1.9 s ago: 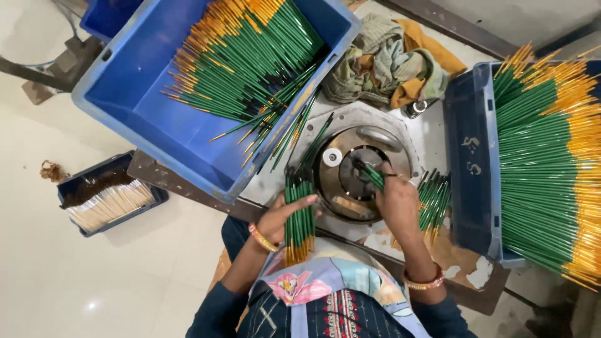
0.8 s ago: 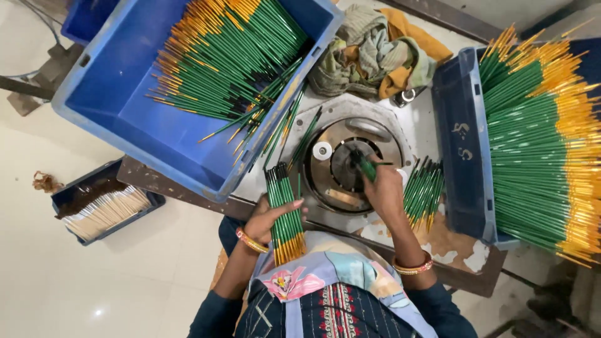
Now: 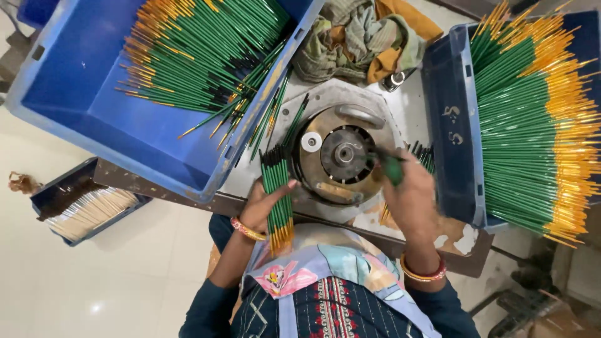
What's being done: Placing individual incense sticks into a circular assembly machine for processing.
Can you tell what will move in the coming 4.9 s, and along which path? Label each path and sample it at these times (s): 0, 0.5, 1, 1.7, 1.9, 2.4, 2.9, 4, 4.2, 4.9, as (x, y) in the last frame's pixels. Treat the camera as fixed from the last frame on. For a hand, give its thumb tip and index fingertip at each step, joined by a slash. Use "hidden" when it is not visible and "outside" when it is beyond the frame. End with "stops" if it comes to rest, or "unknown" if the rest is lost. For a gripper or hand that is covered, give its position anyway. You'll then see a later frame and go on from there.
large bundle of green sticks with orange tips: (278, 199) (287, 202) (305, 201) (283, 201) (257, 199) (268, 196) (216, 138) (153, 86) (134, 82) (136, 57)
small bunch of green sticks: (392, 169) (381, 168) (362, 163) (401, 167) (403, 164) hidden hidden hidden hidden hidden
left hand: (295, 189)/(294, 183) (302, 194)/(303, 186) (320, 200)/(318, 186) (292, 189)/(292, 175) (264, 178)/(263, 173) (280, 181)/(275, 170) (239, 120)/(224, 106) (202, 78)/(202, 69) (180, 77)/(184, 60) (160, 32)/(142, 12)
right hand: (372, 168)/(375, 157) (358, 159)/(369, 148) (339, 171)/(343, 174) (390, 176)/(405, 163) (398, 175)/(414, 156) (472, 145)/(497, 112) (475, 134)/(486, 105) (488, 175)/(488, 174) (487, 173)/(489, 172) (492, 173)/(493, 171)

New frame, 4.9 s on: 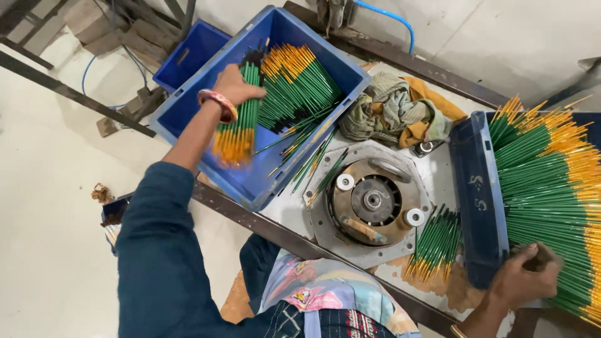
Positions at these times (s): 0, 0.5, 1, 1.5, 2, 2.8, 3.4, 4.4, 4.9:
large bundle of green sticks with orange tips: (241, 113) (344, 236) (354, 238) (329, 226) (331, 251) (312, 245) (319, 248) (334, 244) (318, 233)
left hand: (263, 99)/(255, 86) (353, 224)/(363, 208) (362, 243)/(377, 227) (335, 213)/(336, 195) (338, 237)/(349, 220) (320, 229)/(321, 213) (326, 234)/(328, 217) (346, 238)/(346, 220) (325, 215)/(322, 205)
right hand: (531, 254)/(531, 251) (374, 180)/(374, 166) (394, 175)/(395, 164) (368, 240)/(372, 230) (348, 188)/(360, 160) (456, 247)/(461, 238) (417, 245)/(445, 242) (409, 237)/(415, 222) (468, 202)/(454, 205)

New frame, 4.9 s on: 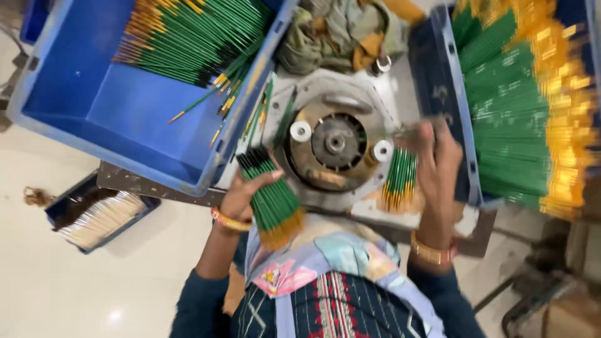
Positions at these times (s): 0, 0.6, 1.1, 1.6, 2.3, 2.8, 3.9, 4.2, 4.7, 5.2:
large bundle of green sticks with orange tips: (270, 197) (281, 212) (270, 201) (280, 208) (276, 213) (280, 199) (277, 209) (287, 204) (283, 209) (242, 219)
small bunch of green sticks: hidden (347, 148) (380, 153) (381, 146) (346, 152) (381, 159) (345, 154) (337, 172) (355, 173) (344, 152)
left hand: (273, 176)/(268, 163) (292, 195)/(287, 172) (284, 181)/(272, 157) (297, 191)/(287, 159) (285, 194)/(283, 178) (297, 186)/(288, 158) (282, 188)/(283, 178) (297, 196)/(286, 165) (300, 199)/(294, 167) (249, 199)/(241, 184)
right hand: (425, 126)/(412, 131) (340, 156)/(336, 150) (379, 163)/(376, 156) (366, 148)/(357, 150) (343, 157)/(341, 149) (375, 158)/(378, 146) (345, 159)/(344, 145) (331, 180)/(329, 158) (351, 171)/(350, 165) (343, 158)/(346, 148)

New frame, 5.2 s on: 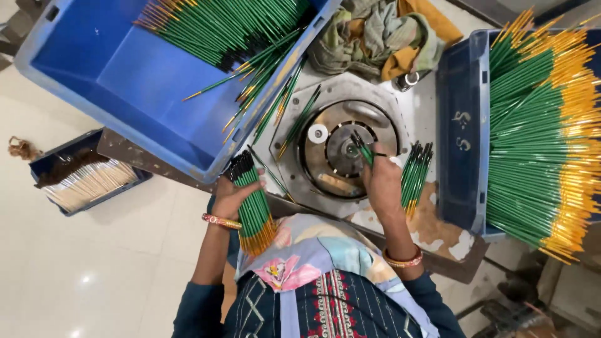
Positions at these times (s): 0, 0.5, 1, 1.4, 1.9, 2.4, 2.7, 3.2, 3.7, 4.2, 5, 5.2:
large bundle of green sticks with orange tips: (252, 204) (245, 212) (239, 213) (264, 207) (290, 200) (298, 196) (310, 187) (293, 198) (328, 173) (290, 190) (285, 192) (287, 198)
small bunch of green sticks: (367, 154) (308, 162) (266, 152) (444, 144) (371, 150) (375, 152) (345, 187) (373, 150) (366, 172) (377, 145) (369, 145) (373, 156)
single green stick: (270, 174) (270, 174) (271, 153) (390, 145) hidden hidden hidden hidden hidden hidden hidden hidden
left hand: (262, 185)/(255, 168) (249, 192)/(241, 175) (246, 196)/(238, 188) (276, 194)/(269, 171) (303, 185)/(299, 165) (318, 193)/(318, 161) (321, 201)/(326, 167) (306, 175)/(305, 165) (343, 188)/(343, 145) (304, 175)/(303, 155) (296, 176)/(296, 164) (302, 186)/(299, 166)
right hand: (365, 159)/(370, 150) (308, 173)/(310, 150) (280, 166)/(280, 143) (421, 137)/(419, 144) (371, 160)/(379, 138) (370, 151)/(370, 141) (346, 194)/(348, 182) (372, 162)/(378, 139) (361, 181)/(367, 166) (366, 143)/(379, 144) (369, 160)/(374, 139) (368, 158)/(373, 141)

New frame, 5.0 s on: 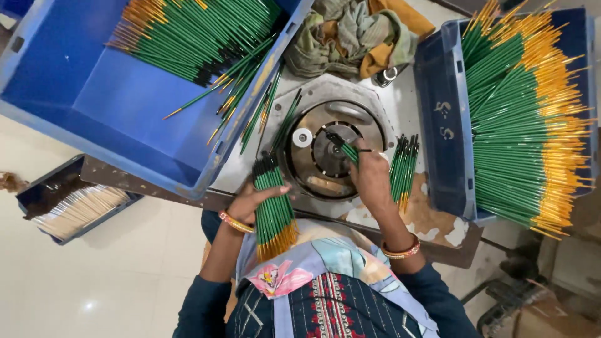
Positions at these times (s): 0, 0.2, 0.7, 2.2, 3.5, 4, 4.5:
large bundle of green sticks with orange tips: (273, 208) (276, 214) (288, 206) (277, 209) (275, 201) (275, 206) (267, 204)
small bunch of green sticks: (350, 152) (355, 162) (353, 182) (346, 150) (338, 142) (362, 156) (337, 149)
left hand: (282, 191)/(281, 179) (289, 201)/(285, 181) (309, 205)/(303, 180) (285, 191)/(282, 176) (285, 180)/(281, 167) (291, 193)/(284, 163) (283, 180)/(277, 168)
right hand: (352, 166)/(355, 146) (351, 165)/(353, 148) (336, 185)/(340, 167) (351, 162)/(354, 139) (344, 152)/(345, 127) (345, 148)/(347, 138) (342, 164)/(346, 137)

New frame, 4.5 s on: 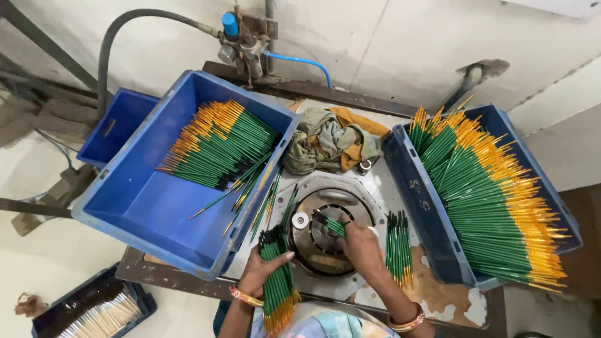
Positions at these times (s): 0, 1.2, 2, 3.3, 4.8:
small bunch of green sticks: (336, 227) (344, 227) (344, 224) (325, 227) (335, 240)
left hand: (291, 255)/(286, 246) (298, 270)/(293, 248) (290, 267)/(289, 255) (281, 262)/(279, 254) (283, 267)/(280, 260)
right hand: (342, 240)/(343, 217) (334, 232)/(335, 215) (337, 226)/(340, 209) (339, 235)/(335, 217) (322, 259)/(323, 241)

